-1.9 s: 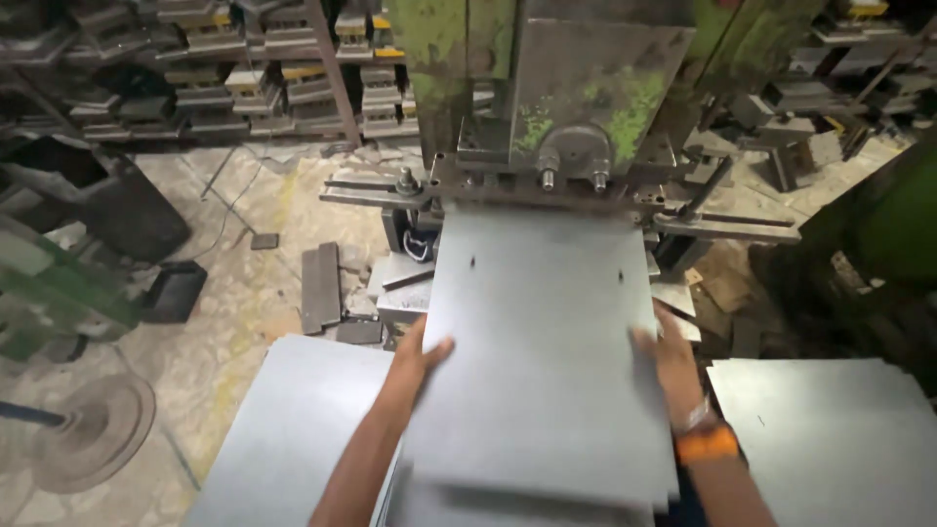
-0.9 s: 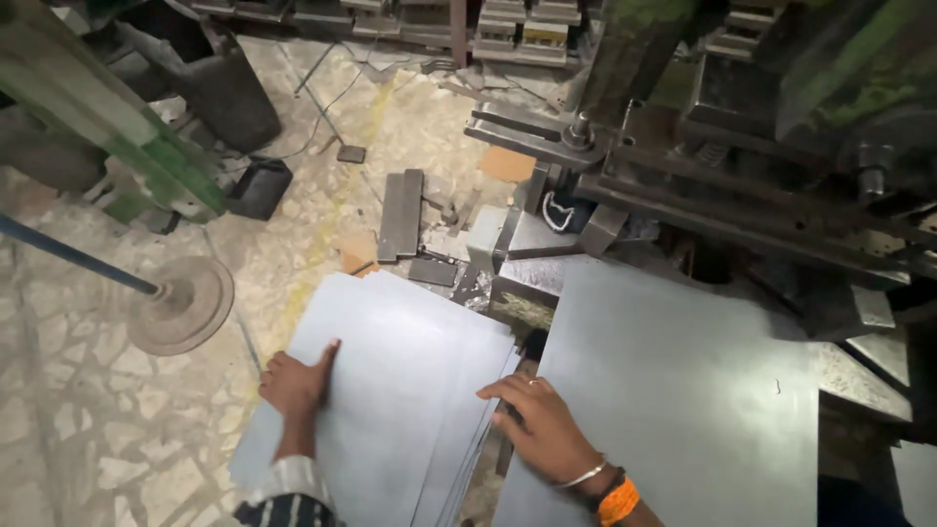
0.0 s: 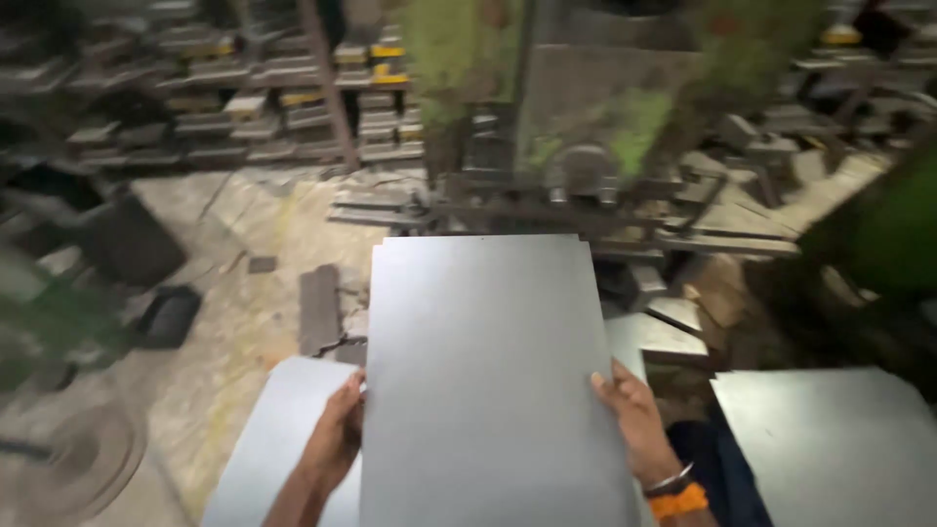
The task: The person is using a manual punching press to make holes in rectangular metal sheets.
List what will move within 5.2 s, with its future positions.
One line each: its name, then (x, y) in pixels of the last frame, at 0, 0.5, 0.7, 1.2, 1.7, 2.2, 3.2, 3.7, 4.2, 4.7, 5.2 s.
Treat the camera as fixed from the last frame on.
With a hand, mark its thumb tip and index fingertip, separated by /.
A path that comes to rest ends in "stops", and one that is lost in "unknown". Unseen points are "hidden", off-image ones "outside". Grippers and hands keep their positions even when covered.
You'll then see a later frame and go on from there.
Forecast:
gray rectangular metal sheet: (490, 384) (570, 321) (566, 303) (559, 309) (553, 315) (558, 394) (542, 417) stops
gray rectangular metal sheet: (278, 454) (278, 454) (278, 454) (278, 454) (278, 454) (278, 454) (306, 485) (285, 446) (539, 365) (562, 298) (554, 303)
left hand: (356, 382)/(382, 372) (479, 311)/(468, 299) (492, 286)/(481, 280) (487, 287)/(474, 286) (476, 288)/(469, 285) (476, 401)/(453, 347) (251, 432)/(208, 472) (165, 444)/(160, 493) (452, 408)/(441, 365) (485, 284)/(477, 273) (479, 284)/(469, 277)
right hand: (596, 385)/(590, 354) (691, 322)/(685, 302) (654, 283)/(654, 275) (645, 289)/(652, 285) (638, 287)/(643, 281) (659, 412)/(671, 371) (362, 429)/(350, 415) (404, 430)/(395, 422) (629, 364)/(627, 336) (634, 273)/(635, 271) (636, 285)/(639, 285)

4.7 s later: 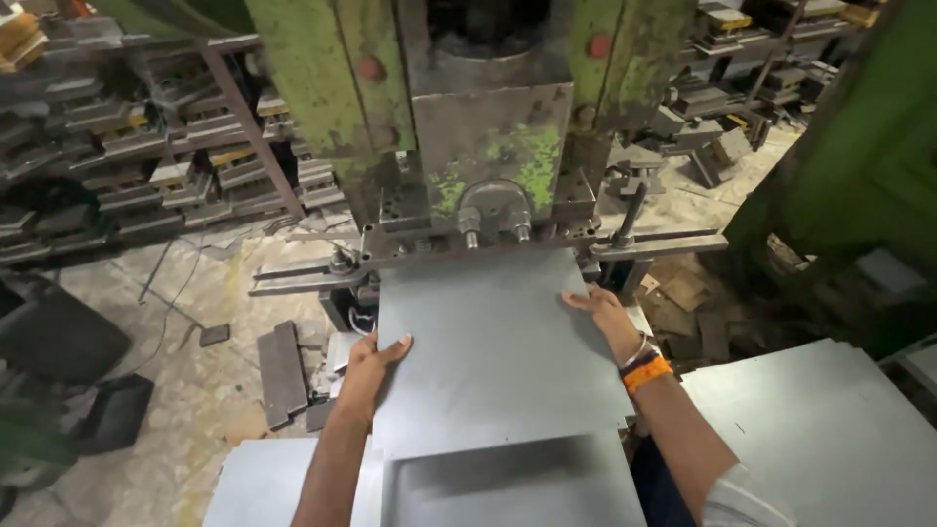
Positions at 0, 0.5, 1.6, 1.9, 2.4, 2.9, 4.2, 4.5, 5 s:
gray rectangular metal sheet: (493, 340) (489, 345) (499, 439) (495, 463) stops
gray rectangular metal sheet: (271, 495) (271, 495) (271, 495) (271, 495) outside outside outside outside (495, 413)
left hand: (409, 343)/(402, 330) (405, 342)/(397, 333) (404, 478)/(373, 422) (351, 480)/(332, 446) outside outside outside (81, 520)/outside (365, 432)/(396, 422)
right hand: (563, 298)/(565, 295) (568, 309)/(573, 307) (588, 426)/(598, 375) (581, 442)/(594, 400) outside/(306, 514) outside/(323, 525) outside (366, 490)/(347, 482) (603, 404)/(596, 375)

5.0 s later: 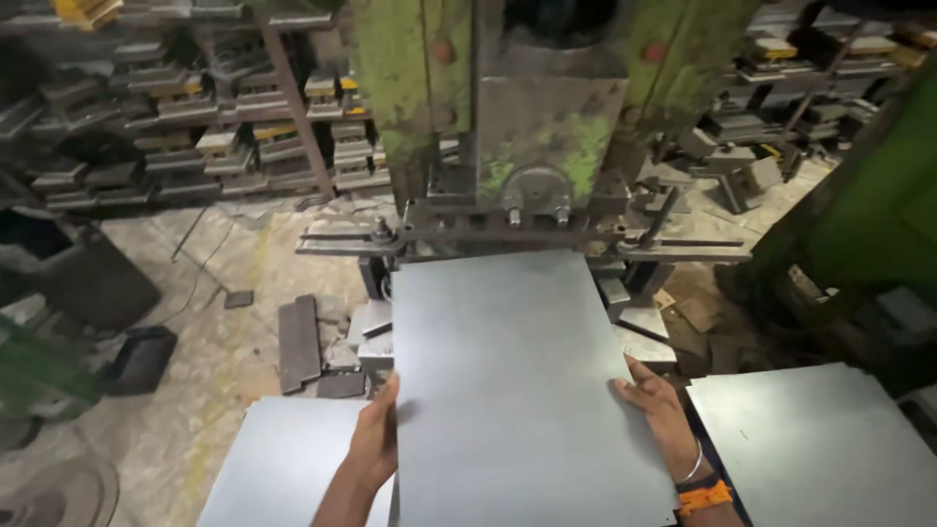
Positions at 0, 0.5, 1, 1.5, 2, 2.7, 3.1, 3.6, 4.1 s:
gray rectangular metal sheet: (515, 384) (529, 315) (525, 319) (519, 323) (519, 361) (511, 425) stops
gray rectangular metal sheet: (293, 476) (293, 476) (293, 476) (293, 476) (293, 476) (293, 476) (260, 501) (252, 465) (518, 365)
left hand: (394, 381)/(420, 379) (455, 307)/(442, 306) (431, 310)/(423, 310) (440, 303)/(433, 308) (447, 354)/(434, 343) (310, 412)/(295, 403) (218, 473)/outside (142, 449)/(136, 502) (423, 403)/(417, 365)
right hand: (620, 388)/(615, 363) (635, 297)/(607, 291) (604, 308)/(604, 298) (592, 297)/(596, 303) (614, 346)/(616, 324) (454, 412)/(443, 388) (353, 472)/(342, 459) (389, 464)/(384, 427) (612, 363)/(619, 344)

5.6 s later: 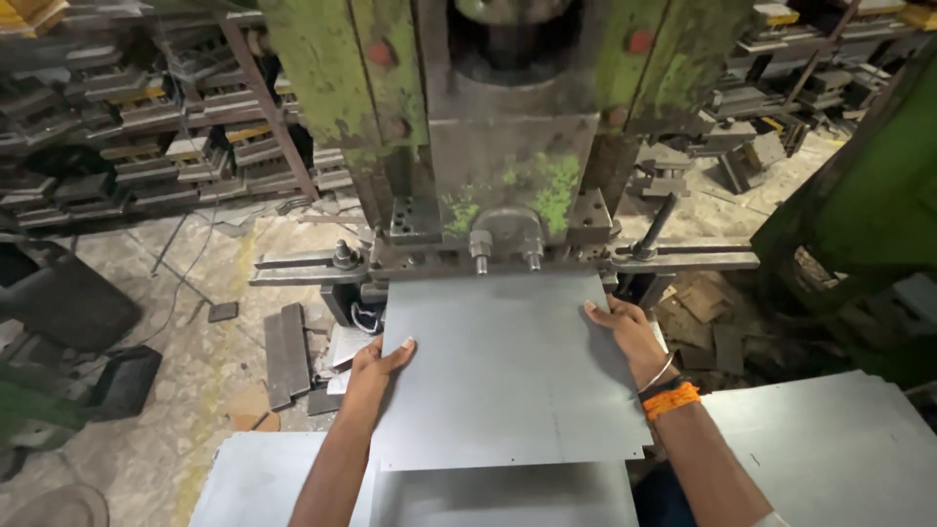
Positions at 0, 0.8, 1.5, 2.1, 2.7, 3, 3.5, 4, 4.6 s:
gray rectangular metal sheet: (505, 354) (514, 494) (515, 510) stops
gray rectangular metal sheet: (271, 490) (271, 490) outside outside (506, 422) (516, 364) (514, 344) (514, 346) (513, 391)
left hand: (414, 345)/(405, 335) outside/(386, 497) outside outside (412, 466)/(395, 410) (425, 368)/(414, 356) (424, 338)/(415, 329) (424, 338)/(418, 334) (427, 413)/(403, 383)
right hand: (592, 307)/(596, 307) (609, 500)/(611, 444) outside (353, 503)/(348, 485) (612, 395)/(606, 366) (612, 328)/(607, 316) (591, 300)/(600, 303) (589, 302)/(595, 307) (628, 364)/(618, 334)

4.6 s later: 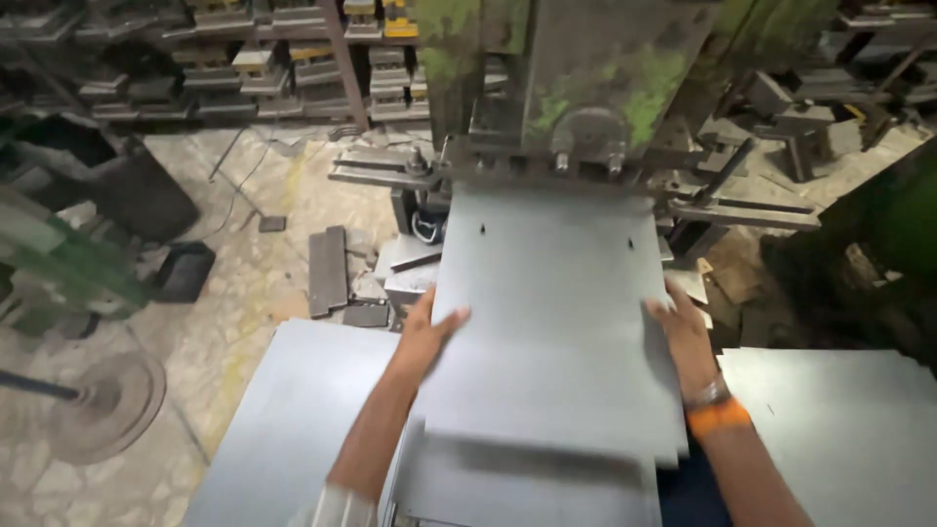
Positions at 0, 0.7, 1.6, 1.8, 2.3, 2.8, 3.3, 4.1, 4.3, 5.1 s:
gray rectangular metal sheet: (553, 315) (523, 386) (523, 386) (523, 386) (523, 386) (523, 386) (523, 386) (523, 386) (523, 386) hidden
gray rectangular metal sheet: (300, 432) (300, 432) (241, 395) (344, 358) (546, 319) (561, 266) (559, 271) (537, 275) (536, 267) (497, 348)
left hand: (471, 320)/(448, 292) (332, 336)/(324, 324) (128, 368)/(131, 394) (233, 341)/(233, 364) (459, 315)/(455, 300) (480, 253)/(469, 250) (480, 247)/(469, 248) (463, 244)/(456, 252) (468, 241)/(460, 243) (359, 327)/(350, 307)
right hand: (669, 309)/(662, 281) (446, 354)/(439, 326) (372, 377)/(379, 344) (459, 377)/(461, 366) (645, 316)/(656, 299) (647, 253)/(649, 240) (648, 258)/(653, 247) (621, 262)/(623, 256) (620, 251)/(622, 241) (550, 342)/(553, 305)

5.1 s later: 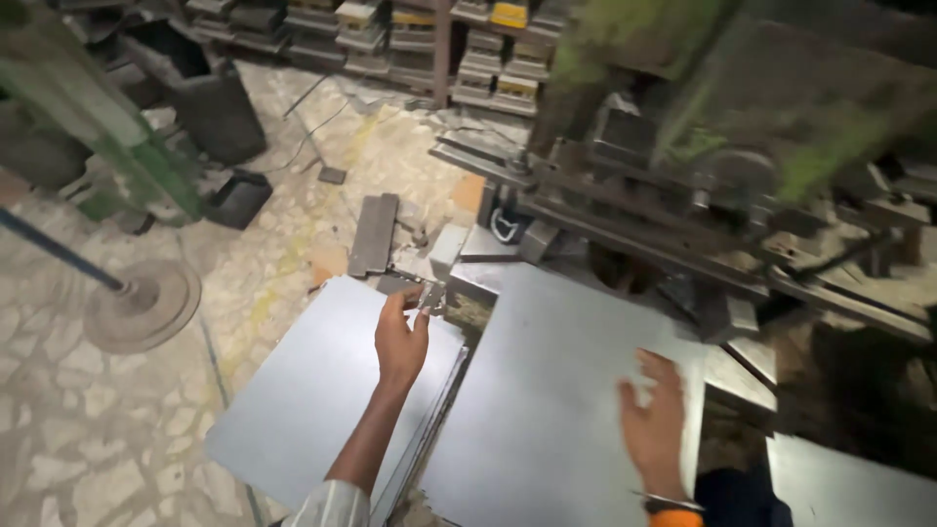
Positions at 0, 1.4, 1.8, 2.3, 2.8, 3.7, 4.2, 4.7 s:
gray rectangular metal sheet: (329, 398) (348, 388) (280, 375) (465, 354) (643, 336) (653, 303) (636, 307) (611, 406)
left hand: (425, 315)/(421, 292) (322, 334)/(270, 326) (235, 298)/(208, 334) (350, 278)/(367, 291) (561, 300)/(549, 270) (561, 259)/(550, 251) (563, 257)/(552, 252) (517, 380)/(489, 336)
right hand: (623, 390)/(638, 352) (471, 338)/(464, 318) (461, 341)/(454, 323) (561, 374)/(584, 347) (726, 338)/(725, 333) (732, 292)/(750, 315) (715, 296)/(722, 305) (702, 430)/(728, 391)

